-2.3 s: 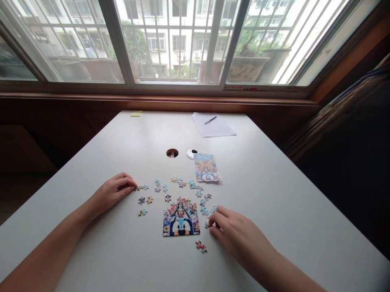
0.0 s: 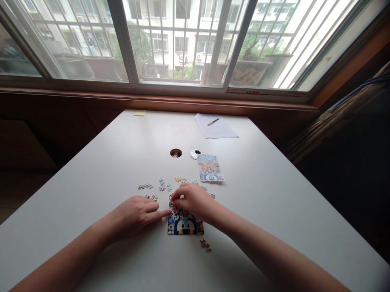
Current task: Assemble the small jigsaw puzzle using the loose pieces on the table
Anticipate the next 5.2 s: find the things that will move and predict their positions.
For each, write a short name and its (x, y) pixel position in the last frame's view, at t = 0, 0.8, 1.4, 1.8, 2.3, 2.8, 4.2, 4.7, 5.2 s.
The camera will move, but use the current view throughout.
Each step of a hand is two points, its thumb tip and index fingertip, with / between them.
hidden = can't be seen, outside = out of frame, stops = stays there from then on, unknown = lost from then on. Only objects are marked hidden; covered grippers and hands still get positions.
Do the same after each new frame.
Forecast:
left hand: (158, 216)/(171, 213) (157, 215)/(170, 212) (157, 211)/(169, 206) (156, 211)/(169, 206) (157, 210)/(170, 206) (160, 203)/(172, 196) (159, 205)/(171, 199) (159, 204)/(170, 200) (159, 206)/(168, 202)
right hand: (176, 202)/(171, 203) (183, 200)/(178, 201) (183, 216)/(175, 209) (181, 216)/(175, 209) (181, 217)/(175, 209) (180, 216)/(177, 204) stops

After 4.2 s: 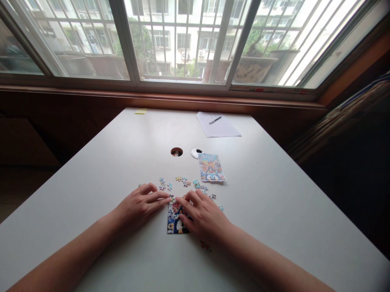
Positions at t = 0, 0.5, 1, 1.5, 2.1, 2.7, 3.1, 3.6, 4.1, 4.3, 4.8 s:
left hand: (159, 205)/(171, 199) (159, 204)/(170, 200) (159, 205)/(169, 202) (161, 203)/(170, 200) (164, 201)/(172, 196) (168, 200)/(172, 198) (168, 200)/(173, 197) (166, 199)/(173, 197) (165, 200)/(173, 199) stops

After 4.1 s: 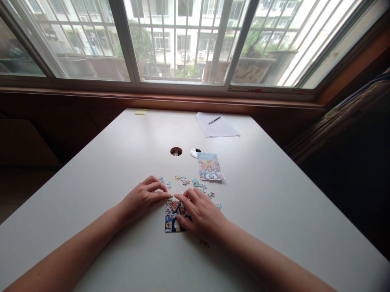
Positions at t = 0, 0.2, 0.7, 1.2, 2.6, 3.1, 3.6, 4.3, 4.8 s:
left hand: (165, 198)/(172, 196) (165, 198)/(172, 197) (164, 200)/(172, 197) (160, 204)/(169, 202) (155, 209)/(172, 207) (156, 209)/(171, 207) (156, 205)/(171, 201) (149, 199)/(160, 199) (154, 207)/(171, 206)
right hand: (178, 215)/(175, 196) (178, 215)/(175, 197) (178, 215)/(172, 202) (177, 215)/(172, 202) (201, 188)/(195, 188) (201, 188)/(194, 189) (201, 193)/(193, 194) (206, 212)/(202, 217) (205, 230)/(195, 224)

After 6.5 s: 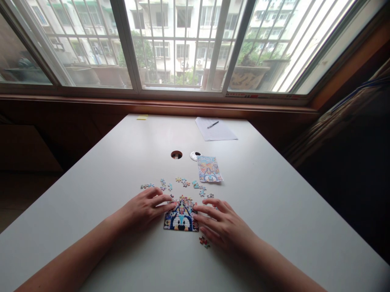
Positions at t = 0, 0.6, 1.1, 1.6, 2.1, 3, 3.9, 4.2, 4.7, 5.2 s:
left hand: (163, 209)/(177, 205) (164, 209)/(176, 205) (164, 210)/(177, 205) (163, 217)/(179, 215) (163, 217)/(177, 215) (160, 215)/(171, 215) (160, 205)/(171, 202) stops
right hand: (203, 226)/(194, 218) (203, 226)/(194, 219) (205, 226)/(195, 219) (205, 229)/(194, 223) stops

